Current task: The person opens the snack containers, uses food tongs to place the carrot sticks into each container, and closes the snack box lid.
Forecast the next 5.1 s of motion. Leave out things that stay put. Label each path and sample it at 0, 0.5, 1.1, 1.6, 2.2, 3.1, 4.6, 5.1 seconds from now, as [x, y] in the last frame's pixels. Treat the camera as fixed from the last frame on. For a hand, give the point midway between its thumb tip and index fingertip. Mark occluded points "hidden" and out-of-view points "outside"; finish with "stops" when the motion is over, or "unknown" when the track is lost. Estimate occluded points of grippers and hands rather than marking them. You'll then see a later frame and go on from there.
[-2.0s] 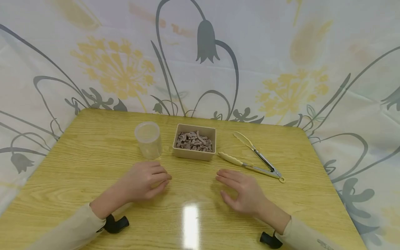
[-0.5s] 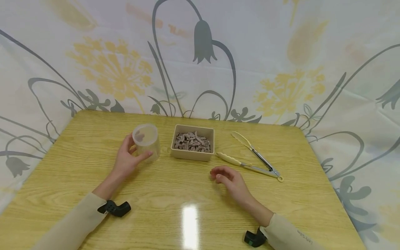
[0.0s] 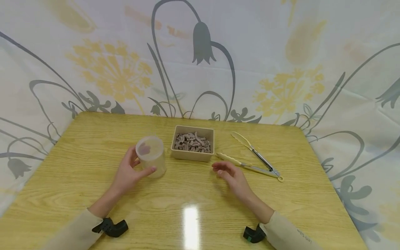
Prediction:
clear plastic jar: [152, 159] [174, 173] [184, 173] [187, 176] [188, 178] stops
clear round lid: [149, 147] [174, 161] [195, 168] [203, 175] [204, 178] [202, 181] [203, 181] [203, 177]
left hand: [153, 155] [175, 168] [190, 172] [194, 177] [195, 179] [191, 175] [194, 181] [195, 180]
right hand: [217, 167] [219, 158] [209, 165] [204, 170] [201, 173] [200, 178] [202, 179] [205, 171]

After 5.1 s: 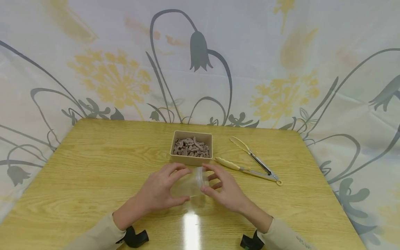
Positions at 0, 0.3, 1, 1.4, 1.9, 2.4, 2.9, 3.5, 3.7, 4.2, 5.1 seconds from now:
clear round lid: [201, 181] [202, 182] [202, 182] [202, 182] [203, 181] [210, 181] [220, 182] [220, 185] [220, 186] [220, 191] [220, 191]
left hand: [193, 184] [193, 184] [193, 185] [193, 185] [193, 185] [190, 180] [186, 176] [183, 175] [184, 176] [185, 176] [188, 173]
right hand: [203, 175] [203, 181] [203, 177] [204, 175] [204, 178] [211, 177] [217, 179] [218, 181] [218, 182] [216, 190] [240, 166]

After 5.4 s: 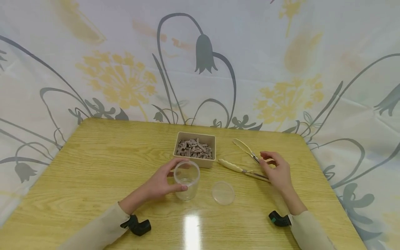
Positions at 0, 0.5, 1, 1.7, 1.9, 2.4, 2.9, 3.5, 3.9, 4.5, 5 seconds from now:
yellow-tipped metal tongs: [252, 164] [252, 164] [252, 164] [252, 158] [254, 156] [247, 150] [232, 148] [223, 147] [220, 147] [220, 147] [225, 145]
right hand: [261, 156] [257, 157] [253, 165] [253, 161] [256, 162] [253, 158] [238, 154] [225, 146] [222, 149] [224, 150] [229, 149]

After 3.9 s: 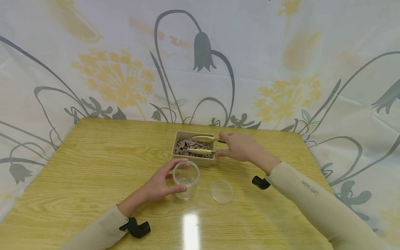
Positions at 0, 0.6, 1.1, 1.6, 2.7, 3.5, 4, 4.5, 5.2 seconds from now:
clear plastic jar: [186, 181] [186, 180] [185, 175] [185, 173] stops
yellow-tipped metal tongs: [219, 146] [219, 146] [224, 144] [219, 144] [232, 135] [227, 150] [226, 157] stops
bunch of purplish snack sticks: hidden hidden hidden [188, 146] [191, 132] [182, 147] [181, 156] [180, 157] [180, 161]
left hand: [190, 173] [190, 172] [189, 168] [188, 165] stops
right hand: [221, 148] [223, 149] [227, 148] [223, 148] [234, 139] [232, 155] [230, 161] stops

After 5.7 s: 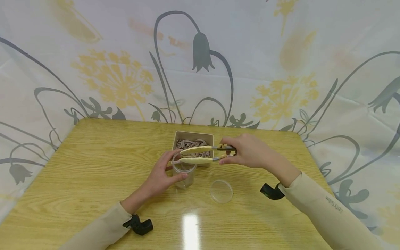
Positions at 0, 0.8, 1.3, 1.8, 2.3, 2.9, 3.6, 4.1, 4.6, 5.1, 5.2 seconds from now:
yellow-tipped metal tongs: [220, 154] [210, 152] [212, 148] [219, 143] [227, 139] [220, 143] [215, 142] [218, 138] [215, 141] [226, 135] [227, 135]
bunch of purplish snack sticks: [178, 162] [182, 167] [184, 179] stops
bunch of purplish snack sticks: hidden hidden hidden hidden hidden hidden hidden hidden [185, 144] [190, 137] [190, 136]
right hand: [223, 157] [213, 156] [215, 151] [224, 143] [230, 139] [221, 140] [216, 144] [220, 138] [218, 143] [229, 134] [230, 133]

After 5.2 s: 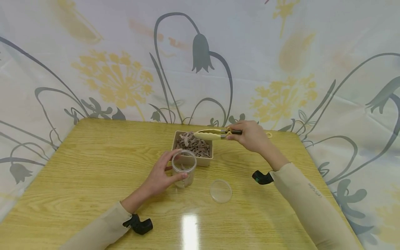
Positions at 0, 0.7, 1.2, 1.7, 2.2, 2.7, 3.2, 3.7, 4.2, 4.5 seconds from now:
yellow-tipped metal tongs: [226, 135] [230, 131] [225, 142] [224, 151] [224, 153] [225, 152] [225, 141] [217, 144] [211, 143] [208, 143]
bunch of purplish snack sticks: [189, 136] [191, 133] [182, 147] [181, 157] [182, 159] [181, 166] stops
right hand: [229, 133] [233, 131] [227, 142] [226, 152] [225, 153] [227, 150] [229, 139] [218, 142] [212, 141] [208, 142]

